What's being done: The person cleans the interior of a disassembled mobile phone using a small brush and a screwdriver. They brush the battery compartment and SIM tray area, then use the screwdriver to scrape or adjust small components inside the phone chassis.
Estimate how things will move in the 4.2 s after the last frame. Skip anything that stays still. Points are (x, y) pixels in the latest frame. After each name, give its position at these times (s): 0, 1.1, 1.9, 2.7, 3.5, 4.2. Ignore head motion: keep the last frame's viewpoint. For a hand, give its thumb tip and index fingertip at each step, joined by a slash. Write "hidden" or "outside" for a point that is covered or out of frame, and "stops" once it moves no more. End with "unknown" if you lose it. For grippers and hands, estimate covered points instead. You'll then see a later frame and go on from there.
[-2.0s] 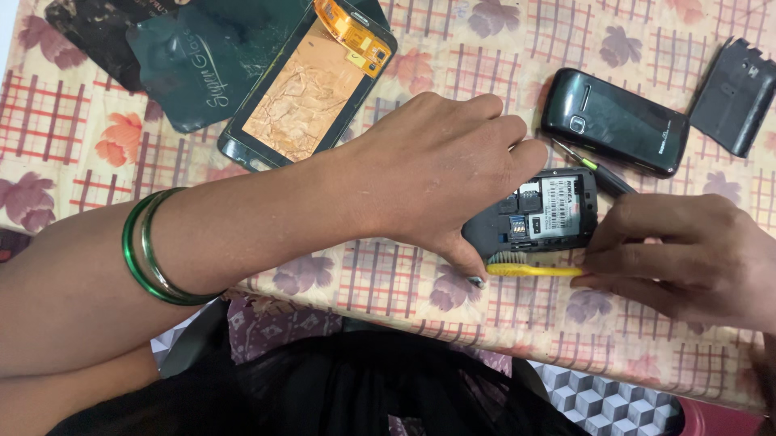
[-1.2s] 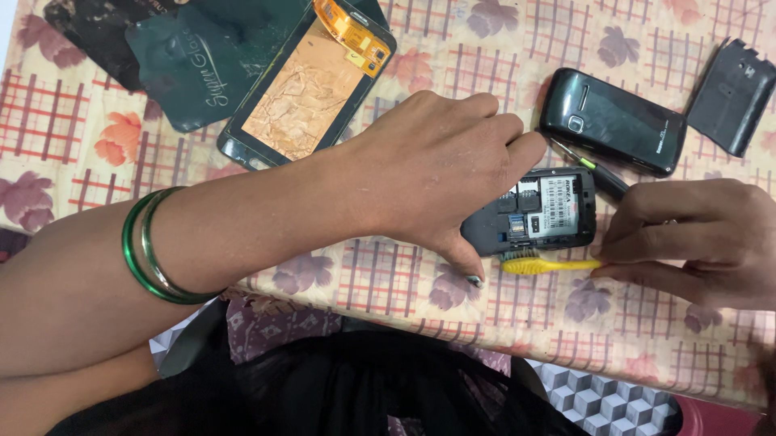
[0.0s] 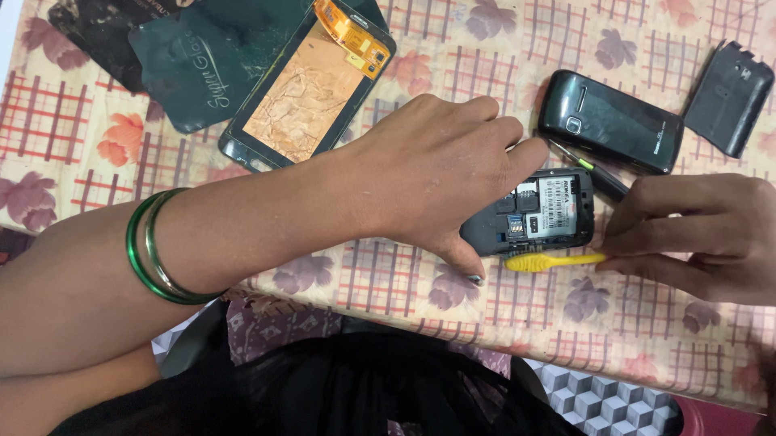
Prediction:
yellow and pink toothbrush: (592, 258) (636, 241) (608, 237) (603, 238) (633, 228) (632, 224)
right hand: (623, 269)/(614, 253) (659, 244)/(648, 231) (637, 243)/(625, 222) (627, 247)/(613, 227) (654, 237)/(642, 219) (651, 232)/(642, 217)

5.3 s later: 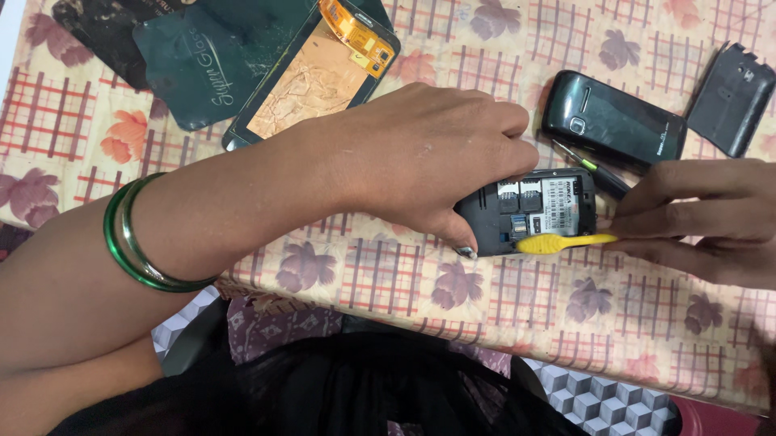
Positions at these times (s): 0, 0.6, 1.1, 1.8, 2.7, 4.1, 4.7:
yellow and pink toothbrush: (603, 239) (594, 257) (618, 222) (620, 202) (609, 197) (627, 182) (602, 183)
opened black Nokia phone: (527, 213) (531, 214) (531, 214) (525, 232) (520, 235) stops
left hand: (457, 250)/(495, 179) (454, 246)/(507, 159) (456, 243)/(491, 164) (449, 264)/(496, 180) (437, 261)/(490, 171) (438, 258)/(495, 173) (450, 261)/(497, 171)
right hand: (625, 247)/(624, 231) (617, 272)/(609, 256) (633, 249)/(640, 246) (641, 219)/(627, 204) (627, 204)/(622, 190) (640, 196)/(641, 178) (595, 201)/(609, 188)

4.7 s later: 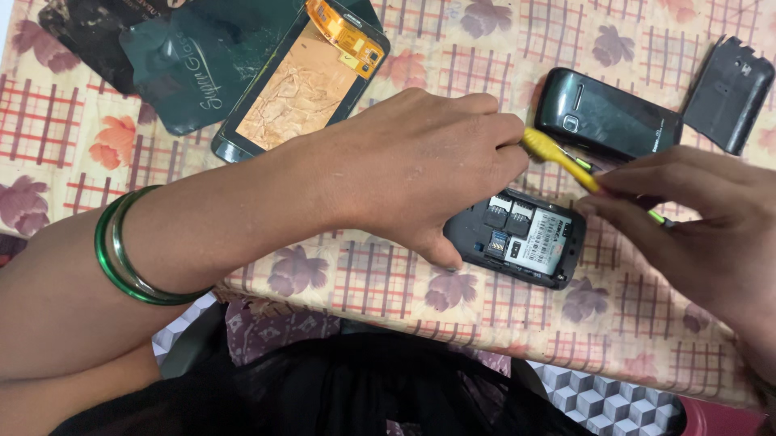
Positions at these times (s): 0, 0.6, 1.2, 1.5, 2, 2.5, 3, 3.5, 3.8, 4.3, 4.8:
yellow and pink toothbrush: (590, 183) (596, 208) stops
green and black screwdriver: (630, 197) (611, 187) (650, 185) (657, 218) (706, 193) (731, 186) (690, 171) (678, 175) (671, 175) (662, 183) (642, 196)
left hand: (445, 261)/(491, 170) (438, 269)/(486, 174) (513, 235)/(509, 156) (561, 229)/(549, 188) (573, 205)/(570, 195) (553, 255)/(546, 195) (490, 281)/(503, 187) (489, 277)/(504, 196) (489, 279)/(502, 200) (490, 278)/(504, 199) (484, 277)/(485, 200)
right hand: (590, 199)/(604, 187) (591, 189)/(604, 169) (625, 183)/(608, 168) (646, 229)/(597, 223) (623, 227)/(654, 172) (709, 204)/(738, 149) (653, 189)/(677, 143) (633, 195)/(648, 156) (631, 197)/(645, 158) (618, 202)/(631, 163) (593, 208)/(624, 181)

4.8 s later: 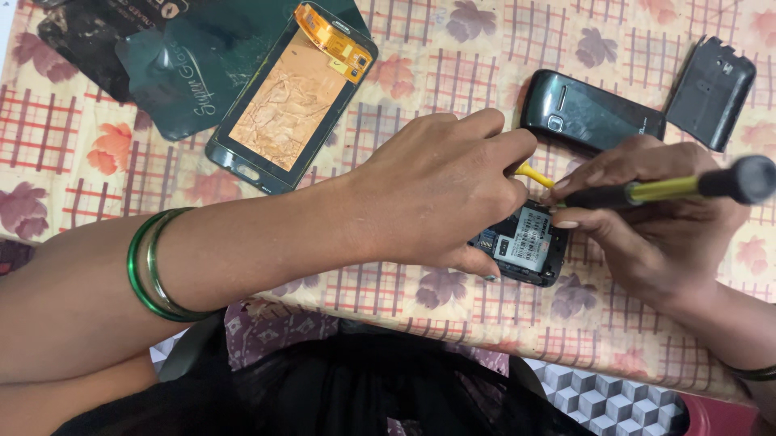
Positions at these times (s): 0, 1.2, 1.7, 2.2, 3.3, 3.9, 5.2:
green and black screwdriver: (630, 194) (667, 170) (656, 188) (658, 169) (656, 170) (651, 181) (673, 170)
left hand: (477, 276)/(477, 199) (477, 282)/(490, 202) (433, 262)/(504, 204) (431, 254)/(503, 212) (441, 267)/(493, 225) (446, 284)/(469, 224) (428, 283)/(499, 224)
right hand: (583, 206)/(612, 178) (632, 184)/(622, 140) (609, 201)/(637, 171) (641, 184)/(629, 148) (653, 185)/(632, 149) (630, 193)/(657, 162) (679, 177)/(656, 144)

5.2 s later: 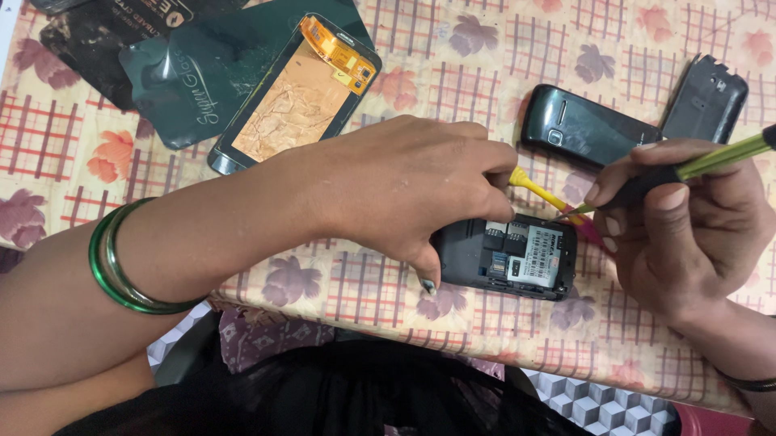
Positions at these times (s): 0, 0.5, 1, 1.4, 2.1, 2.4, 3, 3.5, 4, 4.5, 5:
green and black screwdriver: (664, 178) (652, 179) (641, 199) (641, 207) (643, 180) (641, 196) (642, 197) (644, 184) (638, 182) (635, 211) (636, 205)
left hand: (426, 289)/(496, 231) (430, 288)/(487, 227) (425, 286)/(501, 217) (428, 284)/(502, 216) (427, 284)/(496, 224) (428, 282)/(498, 223) (428, 284)/(491, 226) (426, 282)/(491, 225) (425, 284)/(490, 226) (438, 284)/(490, 218) (443, 288)/(493, 220)
right hand: (671, 185)/(648, 153) (650, 193)/(630, 157) (611, 212)/(612, 176) (613, 231)/(627, 185) (629, 192)/(624, 167) (629, 213)/(612, 173) (629, 212)/(626, 181) (641, 185)/(625, 169) (662, 183)/(611, 167) (637, 232)/(646, 189) (618, 237)/(628, 190)

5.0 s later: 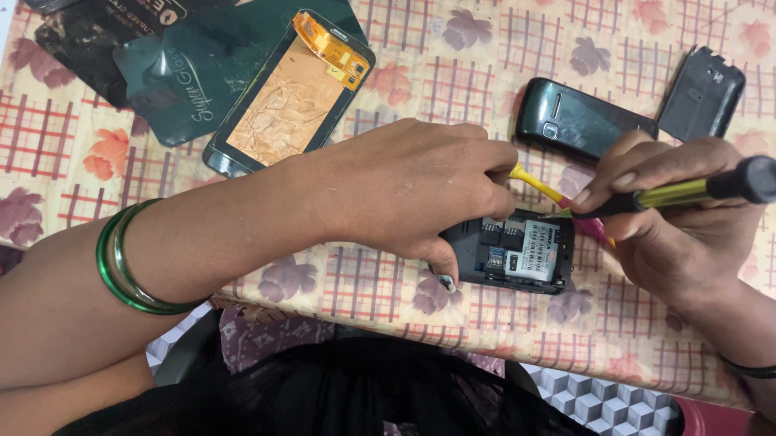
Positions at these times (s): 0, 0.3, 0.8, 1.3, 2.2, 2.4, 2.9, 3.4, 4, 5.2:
green and black screwdriver: (635, 201) (636, 158) (653, 167) (650, 192) (662, 180) (664, 179) (654, 166) (663, 174) (658, 171) (676, 181)
left hand: (443, 285)/(492, 217) (439, 285)/(489, 221) (442, 287)/(482, 220) (438, 285)/(486, 219) (441, 285)/(481, 219) (441, 286)/(481, 220) (440, 289)/(478, 224) (440, 287)/(475, 222) (440, 286)/(472, 220) (441, 277)/(494, 193)
right hand: (618, 233)/(628, 186) (644, 165)/(610, 149) (679, 159)/(654, 125) (601, 203)/(620, 191) (630, 187)/(637, 172) (613, 186)/(644, 156) (644, 178)/(636, 152) (601, 195)/(617, 170) (631, 177)/(618, 150) (641, 172)/(650, 154)

